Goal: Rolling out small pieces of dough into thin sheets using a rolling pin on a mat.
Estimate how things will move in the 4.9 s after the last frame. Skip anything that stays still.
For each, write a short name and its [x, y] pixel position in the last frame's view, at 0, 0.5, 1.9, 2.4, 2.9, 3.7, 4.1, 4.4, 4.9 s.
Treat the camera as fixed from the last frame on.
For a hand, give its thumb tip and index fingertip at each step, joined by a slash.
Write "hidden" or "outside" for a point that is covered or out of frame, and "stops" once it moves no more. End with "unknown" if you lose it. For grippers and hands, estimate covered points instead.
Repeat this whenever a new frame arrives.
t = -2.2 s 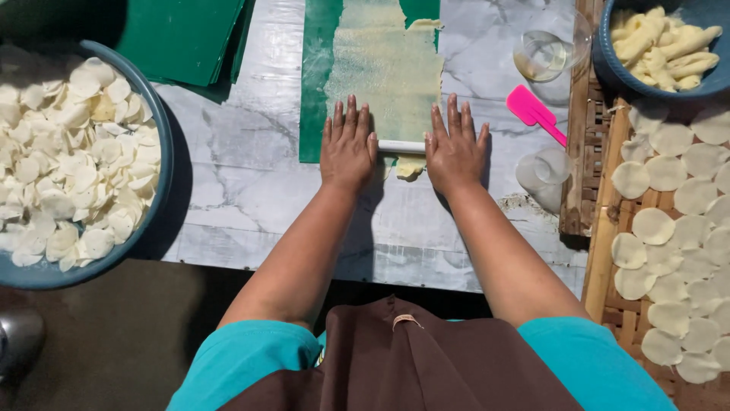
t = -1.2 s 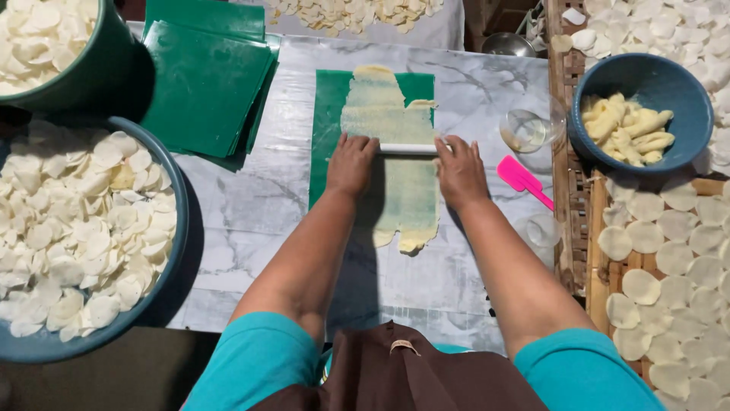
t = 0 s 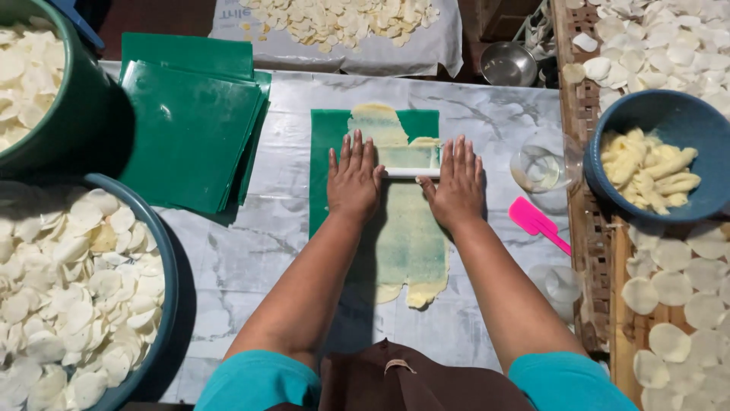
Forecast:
white rolling pin: [406, 172] [395, 238] [396, 256] [401, 254] [400, 235] [410, 165] [410, 157] [410, 164] [406, 134]
short piece of yellow dough: hidden hidden [729, 139] [416, 157] stops
left hand: [382, 165]/[369, 138] [373, 239]/[368, 224] [366, 254]/[374, 243] [370, 256]/[378, 244] [378, 238]/[382, 226] [392, 155]/[386, 133] [391, 142]/[380, 118] [386, 153]/[382, 130] [379, 135]/[376, 112]
right hand: [418, 176]/[450, 140] [477, 228]/[478, 224] [725, 159]/outside [422, 174]/[421, 160] [435, 256]/[433, 229] [429, 172]/[446, 144] [429, 160]/[447, 133] [443, 174]/[438, 152] [429, 152]/[443, 120]

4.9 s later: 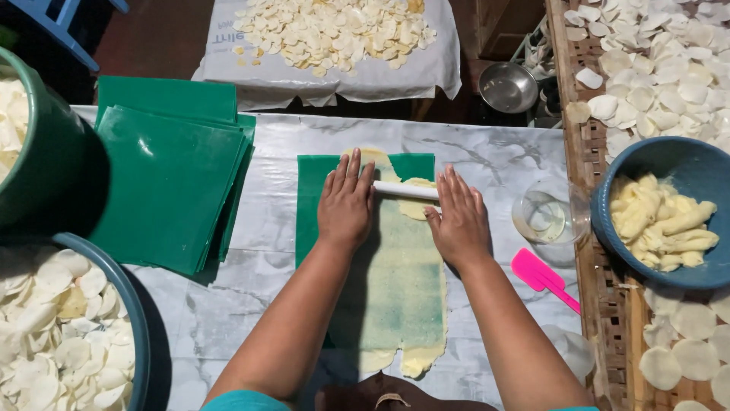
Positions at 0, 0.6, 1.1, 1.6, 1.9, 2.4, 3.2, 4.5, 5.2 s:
white rolling pin: [401, 190] [400, 194] [403, 199] [403, 181] [400, 219] [395, 180] [401, 160] [399, 194] [397, 159]
left hand: [374, 190]/[370, 166] [374, 198]/[364, 169] [374, 201]/[368, 174] [380, 168]/[365, 139] [368, 230]/[362, 204] [369, 159]/[353, 134] [368, 163]/[366, 157] [381, 179]/[361, 148] [363, 168]/[359, 152]
right hand: [424, 208]/[438, 176] [418, 222]/[441, 185] [421, 225]/[446, 187] [425, 176]/[448, 144] [422, 247]/[439, 212] [411, 173]/[436, 143] [434, 173]/[431, 155] [415, 189]/[440, 156] [433, 171]/[436, 153]

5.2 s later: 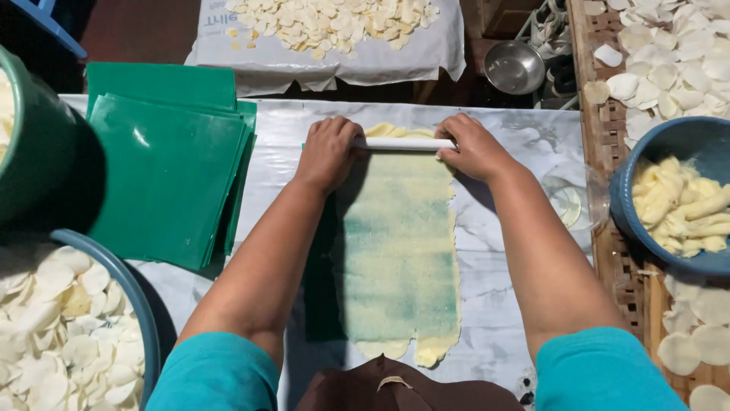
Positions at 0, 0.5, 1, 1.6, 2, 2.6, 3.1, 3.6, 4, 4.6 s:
white rolling pin: [399, 144] [404, 250] [408, 292] [424, 350] [428, 362] [432, 368] [432, 368] [436, 371] [438, 369] [431, 364]
long strip of yellow dough: hidden hidden hidden hidden hidden [678, 199] [685, 193] [701, 195] [722, 186] [656, 176]
left hand: [364, 154]/[360, 138] [375, 245]/[367, 230] [385, 300]/[376, 267] [393, 356]/[393, 339] [397, 369]/[396, 352] [399, 371]/[399, 355] [401, 374]/[401, 357] [404, 378]/[403, 359] [404, 375]/[404, 356] [409, 371]/[401, 352]
right hand: [436, 156]/[439, 137] [444, 247]/[441, 228] [435, 304]/[446, 272] [681, 247]/[675, 238] [713, 246]/[697, 208] [697, 246]/outside [707, 230]/outside [728, 230]/[729, 224] outside [695, 249]/[714, 220]

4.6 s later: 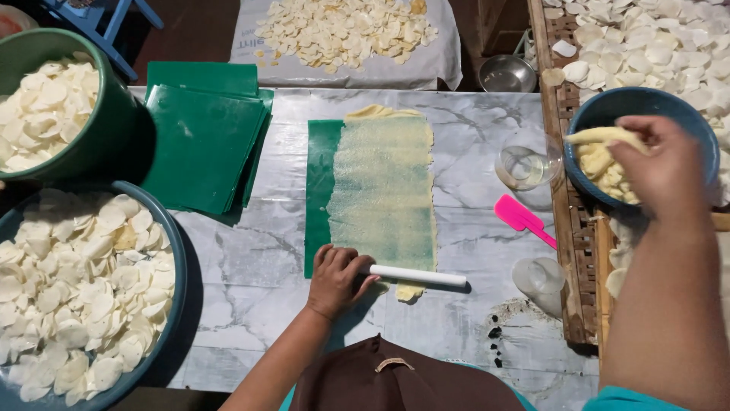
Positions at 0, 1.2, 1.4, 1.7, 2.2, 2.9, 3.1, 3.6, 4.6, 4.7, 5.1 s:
white rolling pin: [397, 273] [393, 264] [395, 266] [393, 248] [351, 180] [350, 157] [351, 168] [350, 158] [350, 178] [350, 189] [365, 184]
long strip of yellow dough: [610, 137] [333, 193] [333, 195] [337, 176] stops
left hand: [376, 275]/[370, 259] [336, 204]/[324, 192] [332, 205]/[323, 192] [294, 200]/[287, 178] [319, 164]/[310, 145] [318, 139]/[306, 122] [316, 171]/[306, 151] [313, 148]/[304, 132] [311, 167]/[303, 145] [311, 184]/[303, 161] [317, 179]/[310, 157]
right hand: [608, 149]/[618, 122] [352, 218]/[355, 185] [408, 277]/[410, 262] [418, 262]/[410, 244] [352, 177]/[364, 151] [351, 143]/[368, 120] [357, 183]/[368, 156] [362, 171]/[363, 153] [355, 184]/[366, 156] [356, 203]/[366, 174] [388, 199]/[376, 178]

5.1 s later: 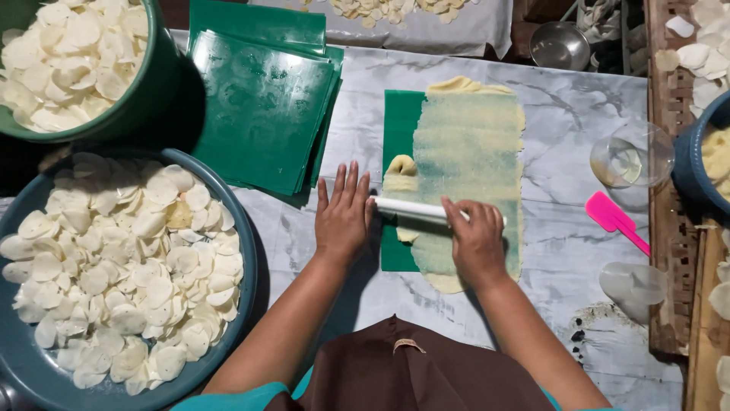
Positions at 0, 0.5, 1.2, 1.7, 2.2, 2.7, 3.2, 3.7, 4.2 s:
white rolling pin: [436, 212] [427, 169] [418, 189] [417, 209] [420, 218] [416, 260] [420, 211] [418, 174] [412, 175]
left hand: [375, 198]/[367, 171] [372, 140]/[363, 117] [371, 177]/[357, 151] [366, 184]/[355, 155] [375, 178]/[357, 147] [378, 254]/[367, 222] [366, 206]/[376, 194] [369, 163]/[375, 155] [371, 153]/[363, 123]
right hand: [455, 223]/[443, 199] [443, 150]/[444, 132] [437, 172]/[450, 148] [435, 184]/[443, 155] [437, 177]/[448, 151] [435, 255]/[440, 223] [460, 226]/[453, 206] [453, 168]/[450, 152] [432, 160]/[444, 135]

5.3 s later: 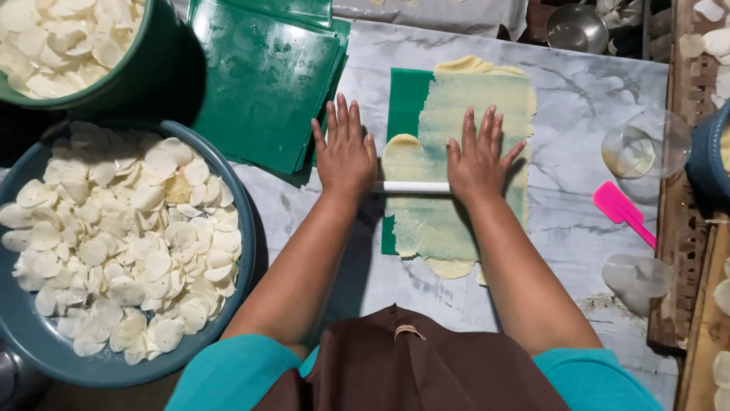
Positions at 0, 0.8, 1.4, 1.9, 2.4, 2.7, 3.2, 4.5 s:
white rolling pin: [415, 187] [412, 203] [405, 256] [405, 292] [406, 213] [409, 170] [403, 170] [402, 133]
left hand: [370, 143]/[354, 110] [370, 163]/[352, 132] [362, 253]/[352, 219] [340, 279]/[349, 270] [377, 198]/[361, 168] [381, 116]/[364, 86] [371, 123]/[351, 93] [370, 91]/[353, 59]
right hand: [446, 146]/[464, 116] [441, 167]/[456, 139] [436, 255]/[438, 224] [451, 309]/[439, 288] [421, 211]/[443, 184] [435, 125]/[449, 98] [421, 150]/[442, 117] [416, 118]/[437, 89]

